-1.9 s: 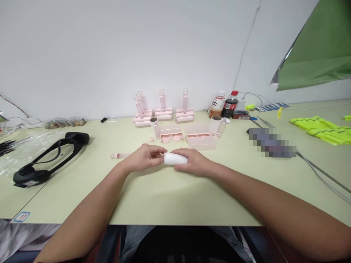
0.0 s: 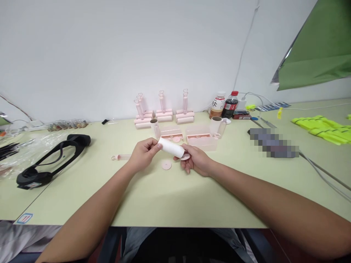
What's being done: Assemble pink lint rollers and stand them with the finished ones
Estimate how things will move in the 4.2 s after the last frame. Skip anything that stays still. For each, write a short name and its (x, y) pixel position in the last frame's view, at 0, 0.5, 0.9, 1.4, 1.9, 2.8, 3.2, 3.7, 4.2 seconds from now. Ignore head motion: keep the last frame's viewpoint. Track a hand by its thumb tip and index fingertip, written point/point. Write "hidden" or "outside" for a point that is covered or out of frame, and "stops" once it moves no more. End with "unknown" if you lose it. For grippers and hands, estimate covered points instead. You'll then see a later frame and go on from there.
white lint paper roll: (171, 148) (152, 147) (152, 145) (150, 143) stops
pink roller frame: hidden (140, 163) (140, 163) (140, 163) (121, 129) (179, 167) (183, 165) (177, 159) (174, 150)
clear pink roller handle: (121, 157) (121, 157) (121, 157) (114, 152) (107, 147) (167, 165) (166, 157) (164, 159) (163, 154)
round pink end cap: (185, 156) hidden hidden hidden (179, 166) hidden hidden (179, 166) (179, 166)
left hand: (172, 145)/(168, 150) (161, 138)/(159, 141) (162, 141)/(161, 140) (143, 159)/(146, 156) (132, 140)/(128, 139) (183, 166)/(179, 169) (183, 160)/(180, 159) (178, 164)/(178, 160) (172, 157)/(172, 158)
right hand: (191, 144)/(186, 150) (197, 160)/(184, 148) (195, 163)/(182, 156) (192, 162)/(179, 155) (186, 169)/(183, 168) (186, 159)/(184, 170) (187, 160)/(187, 169) (188, 159)/(190, 161) (189, 157)/(187, 156)

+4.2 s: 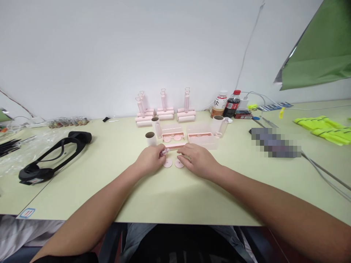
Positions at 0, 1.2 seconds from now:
clear pink roller handle: (165, 152) (167, 161)
round pink end cap: (179, 164) (180, 150)
left hand: (173, 155)/(173, 156) (177, 166)/(173, 169)

